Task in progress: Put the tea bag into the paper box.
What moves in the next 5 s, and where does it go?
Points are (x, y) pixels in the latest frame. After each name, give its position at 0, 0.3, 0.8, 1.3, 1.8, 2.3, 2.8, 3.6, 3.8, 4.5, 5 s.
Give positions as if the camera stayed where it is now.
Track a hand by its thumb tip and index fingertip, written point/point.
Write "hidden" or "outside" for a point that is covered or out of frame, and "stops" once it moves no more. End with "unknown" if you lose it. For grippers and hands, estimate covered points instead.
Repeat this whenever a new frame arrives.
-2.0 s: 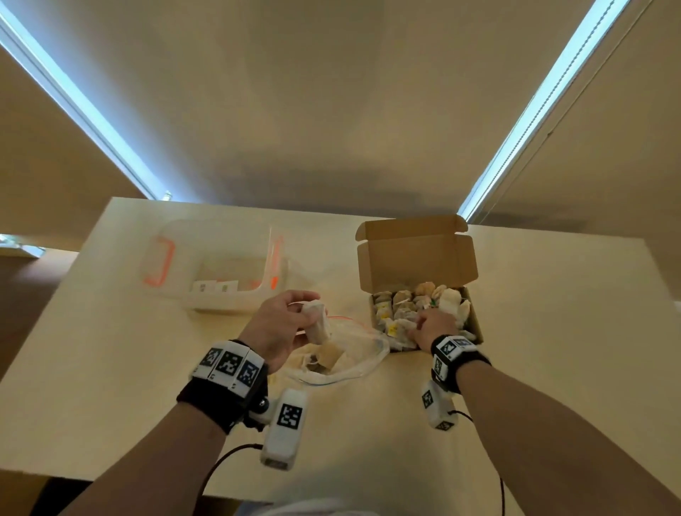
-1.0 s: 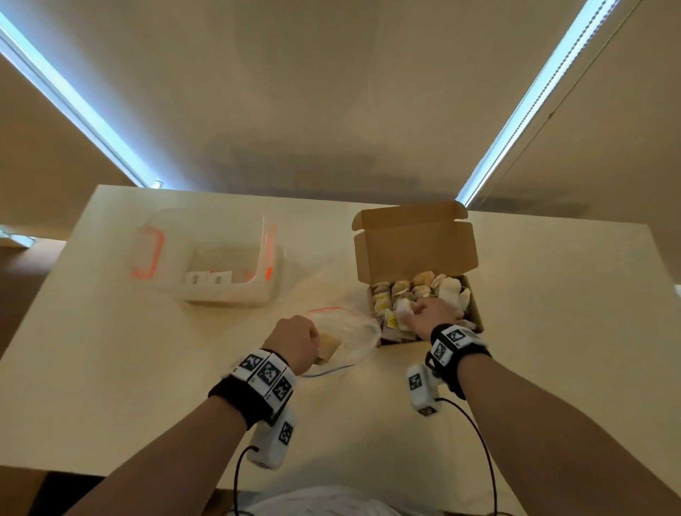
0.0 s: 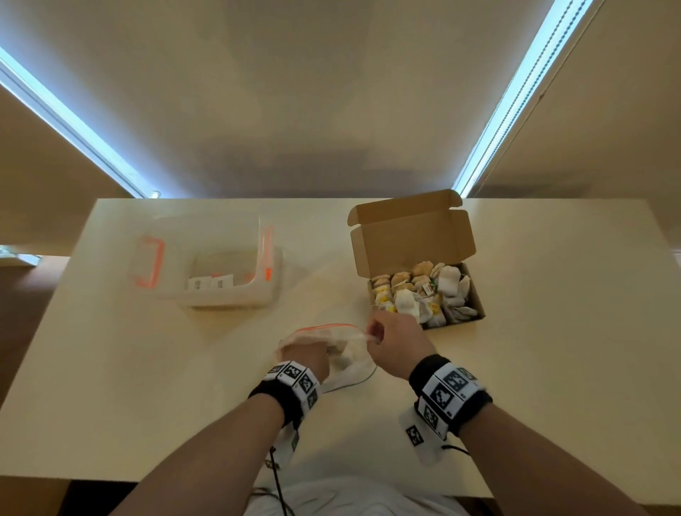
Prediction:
clear zip plastic bag: (335, 354) (333, 359) (336, 370) stops
white tea bag with yellow tag: hidden hidden (349, 323) (354, 302) (379, 291) (366, 281) (394, 302) hidden hidden (377, 330) (377, 330)
beige tea bag with string: hidden (332, 346) (320, 300) (308, 298) (290, 290) (324, 298) (311, 323) (305, 291) (299, 285) (327, 305) (321, 294)
left hand: (329, 347)/(327, 343) (334, 359)/(333, 353) (326, 320)/(339, 298) (314, 286)/(317, 287) (302, 297)/(307, 268) (355, 297)/(353, 300) (323, 295)/(333, 300) (306, 275)/(325, 260) (296, 272)/(312, 249) (337, 311)/(353, 281) (351, 280)/(362, 274)
right hand: (371, 336)/(369, 336) (374, 331)/(372, 328) (369, 344)/(368, 332) (355, 296)/(364, 296) (381, 275)/(382, 273) (363, 289)/(369, 278) (396, 304)/(396, 299) (322, 335)/(321, 289) (328, 309)/(334, 286) (355, 259)/(346, 262) (374, 264)/(371, 254)

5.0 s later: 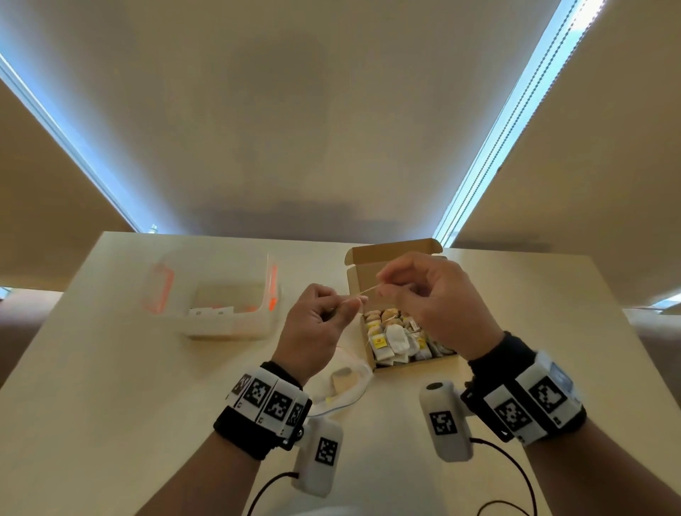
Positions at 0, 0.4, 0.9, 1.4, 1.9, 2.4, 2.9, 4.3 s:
beige tea bag with string: (335, 311) (361, 297) (356, 295) (353, 318) (360, 344) (370, 342) (367, 321) (389, 335)
grey-brown tea bag: hidden (330, 304) (332, 315) (328, 332) (337, 324) (346, 324) (351, 313) (305, 338)
left hand: (360, 300)/(369, 297) (347, 294)/(358, 297) (335, 290)/(345, 292) (343, 299)/(349, 310) (360, 321)/(359, 330) (368, 323)/(371, 329) (363, 305)/(366, 314) (305, 337)/(314, 336)
right hand: (380, 286)/(378, 278) (362, 324)/(363, 322) (365, 331)/(365, 333) (373, 327)/(367, 321) (373, 318)/(376, 309) (382, 307)/(386, 304) (383, 316)/(385, 313) (395, 331)/(395, 327)

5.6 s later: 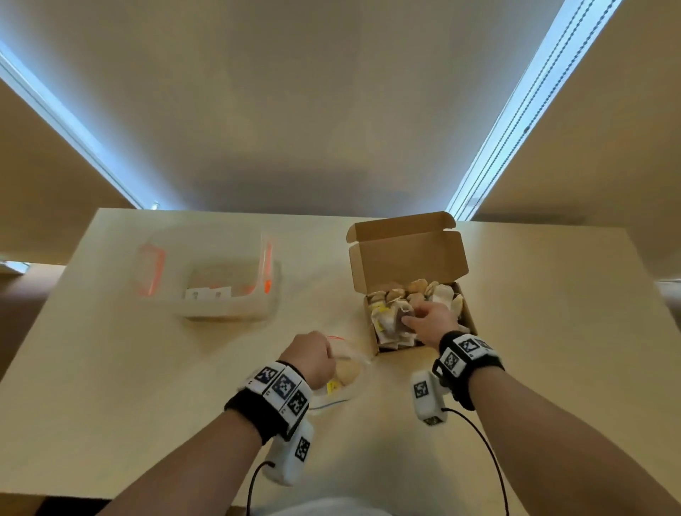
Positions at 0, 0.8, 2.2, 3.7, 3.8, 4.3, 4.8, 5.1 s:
clear zip plastic bag: (340, 371) (338, 367) (336, 362) (327, 366) (329, 371) (326, 358) (322, 358) (321, 361)
tan tea bag: (347, 370) hidden (384, 294) (423, 316) stops
small tea bag with yellow tag: hidden hidden (322, 370) (285, 350) (302, 355) hidden hidden hidden
left hand: (328, 355)/(329, 366) (350, 366)/(350, 365) (337, 291)/(343, 302) (292, 351)/(306, 348) (303, 357)/(314, 360) (344, 363)/(350, 360) (295, 357)/(299, 351) (301, 364)/(302, 338)
right hand: (402, 317)/(405, 314) (376, 340)/(364, 339) (384, 297)/(384, 297) (362, 354)/(352, 341) (359, 357)/(348, 343) (363, 357)/(354, 345) (356, 356)/(349, 342) (352, 362)/(346, 347)

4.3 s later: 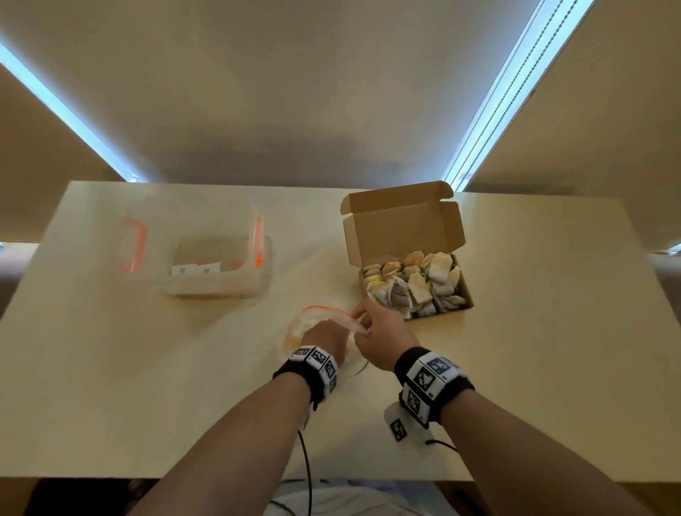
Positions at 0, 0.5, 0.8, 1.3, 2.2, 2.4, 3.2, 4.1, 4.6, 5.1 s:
clear zip plastic bag: (322, 333) (322, 332) (322, 335) (331, 330) (357, 366) stops
small tea bag with yellow tag: hidden hidden hidden hidden (336, 279) (351, 273) (418, 264) (422, 279) hidden hidden
pale tea bag with yellow tag: hidden hidden hidden hidden hidden (345, 299) hidden (334, 303) (387, 280) (400, 273)
left hand: (340, 338)/(346, 334) (290, 333)/(294, 327) (297, 340)/(297, 314) (306, 323)/(318, 314) (327, 247)/(351, 273) (339, 268)/(352, 266) (377, 271)/(377, 276) (322, 304)/(340, 285) (378, 256)/(372, 274) (378, 277)/(377, 274)
right hand: (360, 330)/(351, 319) (353, 330)/(346, 316) (349, 336)/(343, 321) (350, 326)/(348, 311) (326, 285)/(335, 269) (342, 282)/(350, 277) (412, 268)/(410, 263) (408, 280)/(415, 277) (384, 284)/(384, 280) (407, 279)/(407, 275)

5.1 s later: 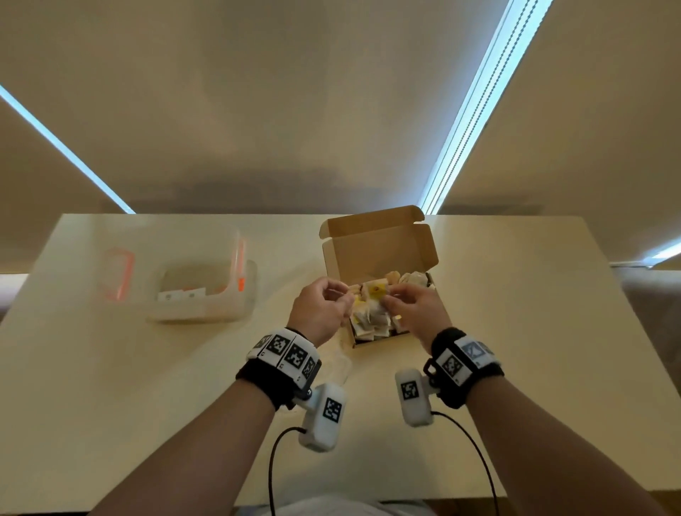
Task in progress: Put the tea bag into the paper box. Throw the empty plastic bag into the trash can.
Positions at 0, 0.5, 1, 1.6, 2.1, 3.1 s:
clear zip plastic bag: (335, 364) (335, 364) (265, 379) (136, 403) outside outside
pale tea bag with yellow tag: (375, 291) (393, 314) (393, 314) (393, 314) (393, 314) hidden
left hand: (351, 295)/(351, 293) (274, 312)/(276, 312) (259, 370)/(261, 363) (280, 351)/(284, 347) (218, 401)/(219, 388) outside
right hand: (381, 297)/(381, 293) (393, 310)/(403, 306) (350, 348)/(341, 346) (267, 395)/(284, 333) (219, 421)/(208, 403) outside

